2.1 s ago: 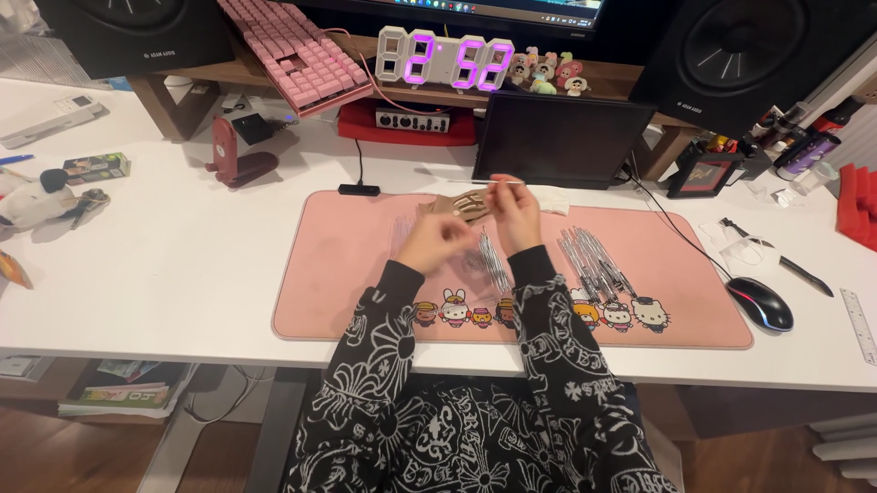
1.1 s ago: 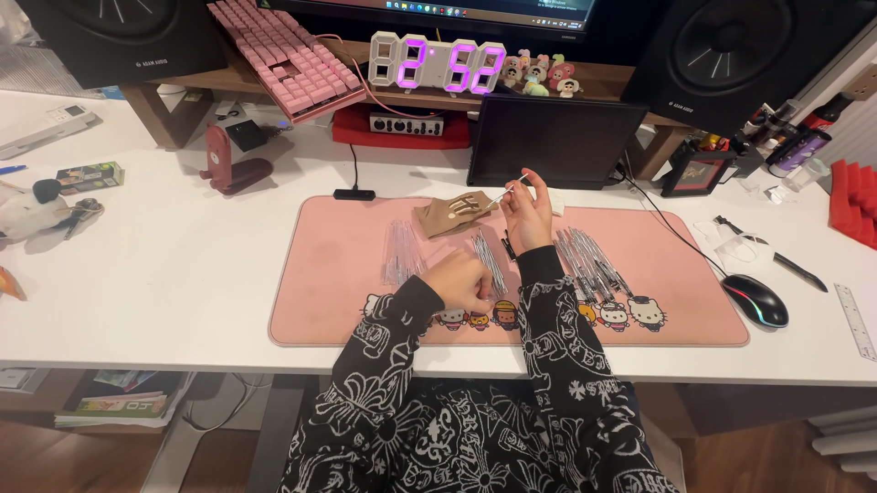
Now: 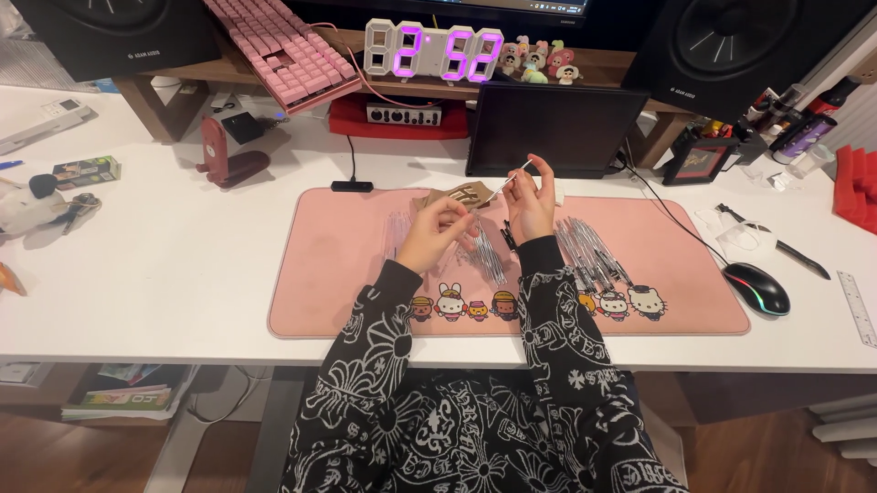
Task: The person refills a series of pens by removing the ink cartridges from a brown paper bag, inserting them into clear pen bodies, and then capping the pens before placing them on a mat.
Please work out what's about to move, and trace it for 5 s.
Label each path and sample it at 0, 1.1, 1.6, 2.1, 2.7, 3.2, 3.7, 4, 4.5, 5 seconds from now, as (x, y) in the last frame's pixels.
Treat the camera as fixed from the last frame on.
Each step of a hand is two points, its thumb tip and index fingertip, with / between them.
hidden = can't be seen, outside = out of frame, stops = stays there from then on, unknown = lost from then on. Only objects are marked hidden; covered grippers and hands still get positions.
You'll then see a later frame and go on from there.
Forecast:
thin ink cartridge: (504, 185) (498, 186) (486, 194) (473, 209) (458, 236) (457, 235) (454, 234) (453, 235) (454, 245) (487, 291)
clear pen barrel: (456, 242) (457, 242) (462, 249) (458, 249) (456, 246) (454, 245) (452, 244) (451, 244) (453, 252) (487, 291)
left hand: (472, 217)/(469, 215) (472, 218)/(470, 214) (478, 225)/(482, 222) (476, 219)/(479, 215) (470, 213)/(474, 207) (470, 211)/(473, 206) (465, 207)/(468, 201) (462, 206)/(466, 199) (470, 218)/(471, 207) (496, 305)/(494, 291)
right hand: (521, 172)/(533, 157) (507, 175)/(520, 156) (490, 183)/(499, 160) (480, 191)/(483, 169) (471, 194)/(470, 184) (470, 196)/(466, 189) (465, 198)/(460, 191) (460, 204)/(456, 191) (498, 188)/(492, 177) (531, 229)/(533, 228)

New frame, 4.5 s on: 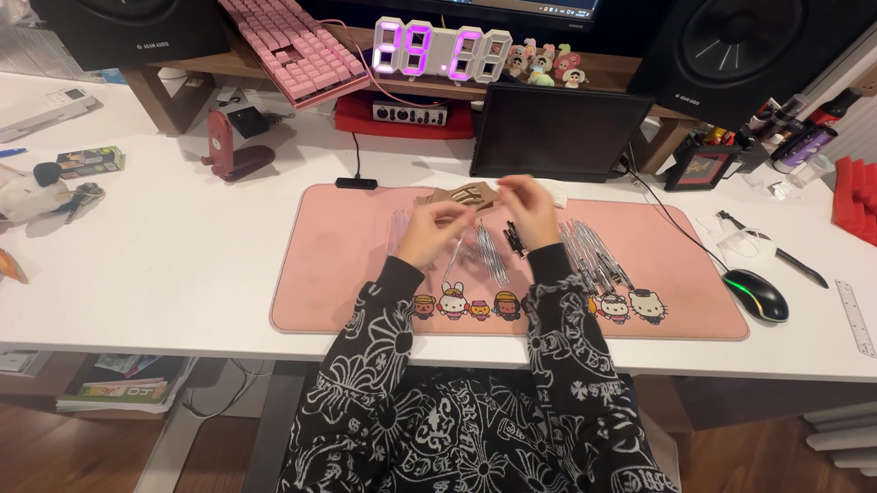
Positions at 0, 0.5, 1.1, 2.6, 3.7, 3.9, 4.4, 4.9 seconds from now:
thin ink cartridge: (458, 244) (489, 291) (488, 291) (474, 296) stops
clear pen barrel: (456, 251) (489, 291) (488, 291) (471, 297) stops
black pen cap piece: hidden hidden (532, 230) (422, 176) (453, 193) hidden hidden hidden
left hand: (474, 217)/(476, 207) (498, 305)/(496, 291) (498, 298)/(498, 283) (420, 188)/(426, 192) (453, 197)/(459, 202) stops
right hand: (502, 189)/(497, 178) (533, 231)/(536, 229) (528, 233)/(533, 233) (480, 187)/(492, 182) (470, 185)/(471, 173) (461, 189)/(459, 179) (460, 188)/(457, 195) (461, 187)/(457, 193)

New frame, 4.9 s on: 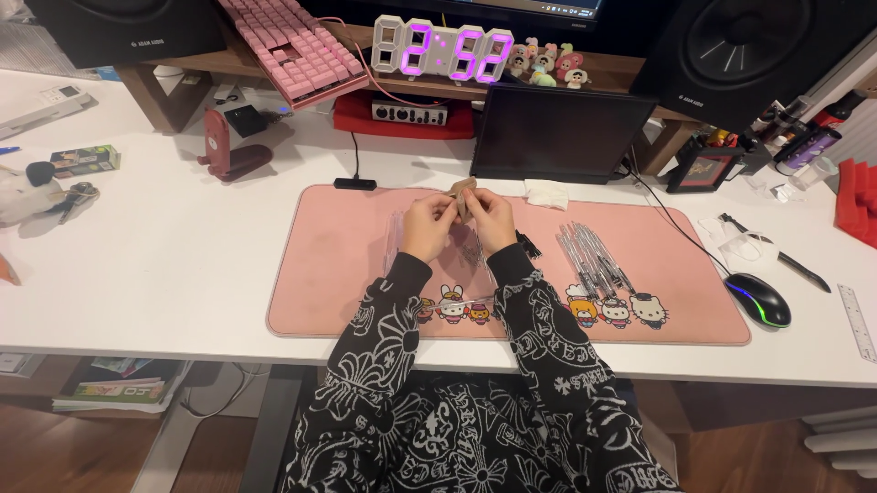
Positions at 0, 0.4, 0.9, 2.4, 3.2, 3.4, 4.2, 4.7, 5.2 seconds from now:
black pen cap piece: hidden hidden (458, 197) (449, 198) (438, 186) (439, 188) (450, 196) stops
left hand: (457, 205)/(461, 203) (455, 205)/(458, 200) (456, 203)/(460, 200) (450, 195)/(447, 190) (442, 188)/(441, 183) (444, 189)/(442, 186) (458, 212)/(457, 201) (455, 204)/(455, 210) (447, 194)/(455, 215)

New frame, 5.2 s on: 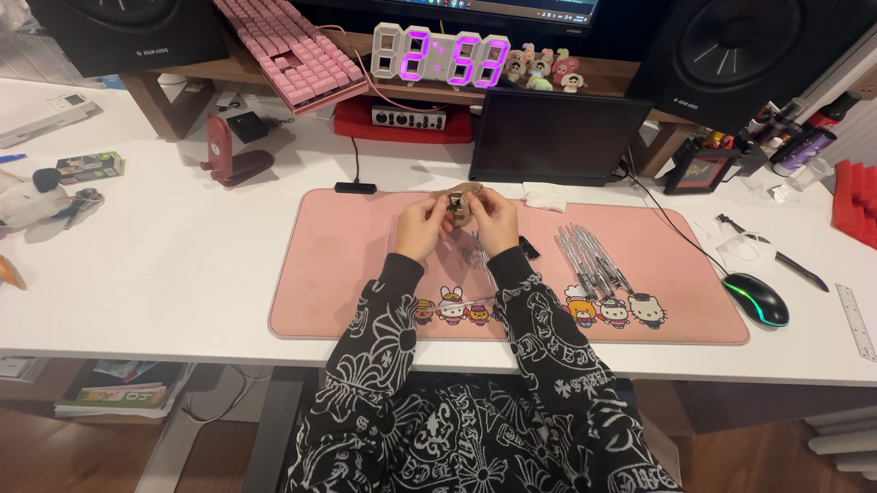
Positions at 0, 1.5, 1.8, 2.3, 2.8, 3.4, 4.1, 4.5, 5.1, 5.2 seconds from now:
left hand: (445, 196)/(453, 218) (439, 195)/(444, 221) (446, 203)/(448, 210) (447, 200)/(447, 216) (450, 197)/(448, 211) (450, 197)/(443, 197) (439, 196)/(441, 200) (450, 205)/(448, 201) (447, 204)/(448, 208) (448, 205)/(449, 208)
right hand: (468, 193)/(465, 189) (463, 197)/(461, 196) (464, 195)/(463, 197) (462, 195)/(460, 195) (464, 193)/(460, 195) (454, 206)/(454, 202) (463, 193)/(459, 193) (454, 200)/(455, 205) stops

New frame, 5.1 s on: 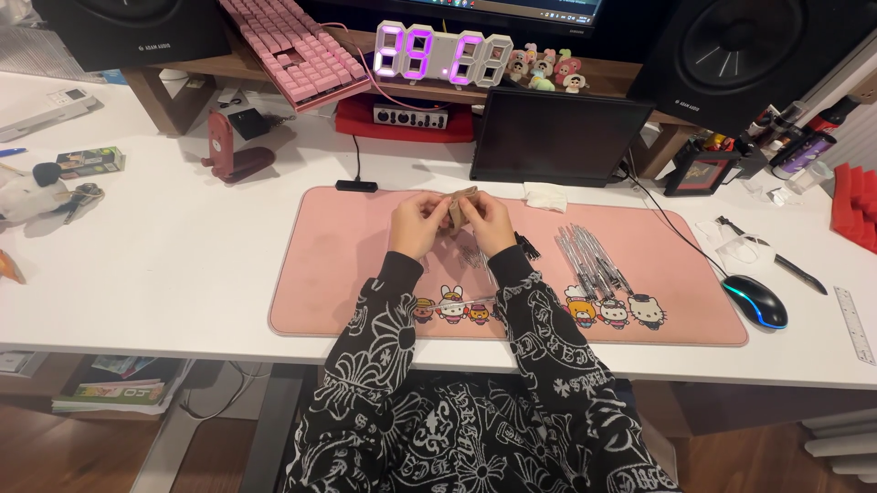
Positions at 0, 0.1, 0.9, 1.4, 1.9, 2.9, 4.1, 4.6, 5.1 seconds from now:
thin ink cartridge: (474, 301) (474, 301) (474, 301) (474, 301) (474, 301) (473, 275) (466, 241) stops
clear pen barrel: (471, 301) (471, 301) (471, 301) (471, 301) (471, 301) (473, 275) (466, 241) stops
black pen cap piece: hidden hidden (440, 186) (466, 203) (497, 189) (490, 183) (498, 192) stops
brown paper bag: (460, 208) (460, 209) (448, 208) (441, 201) stops
left hand: (448, 203)/(449, 207) (450, 203)/(450, 207) (426, 185)/(431, 197) (458, 206)/(460, 209) (480, 246)/(473, 242) (472, 281)/(464, 277) (476, 231)/(476, 224) stops
right hand: (459, 196)/(458, 204) (458, 197)/(457, 205) (476, 199)/(480, 178) (455, 205)/(457, 194) (497, 179)/(488, 187) (502, 183)/(501, 179) (512, 179)/(509, 172) (512, 179)/(509, 172) (503, 182)/(500, 176)

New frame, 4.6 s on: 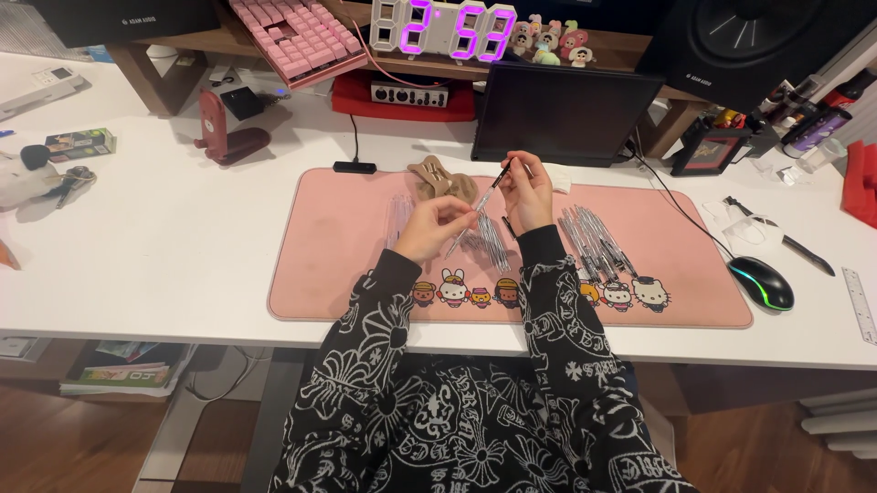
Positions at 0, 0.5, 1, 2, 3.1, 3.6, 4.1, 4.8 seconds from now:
thin ink cartridge: (467, 223) (466, 227) (463, 225) (459, 221) (478, 197) (444, 177) (431, 186) (449, 191)
clear pen barrel: (467, 223) (466, 227) (463, 225) (459, 221) (481, 194) (447, 177) (434, 187) (452, 193)
black pen cap piece: (500, 174) (497, 176) (481, 181) (470, 179) (501, 169) (484, 178) (457, 204) (481, 204)
left hand: (479, 217)/(477, 210) (479, 216)/(477, 210) (475, 212)/(473, 206) (468, 204)/(464, 198) (447, 182)/(475, 193) (427, 178)/(427, 172) (416, 172)/(427, 171) (424, 175)/(434, 175)
right hand: (515, 159)/(511, 152) (505, 163)/(503, 156) (484, 173)/(482, 166) (463, 190)/(468, 157) (497, 171)/(514, 150) (487, 171)/(486, 169) (464, 213)/(448, 185) (518, 177)/(460, 190)

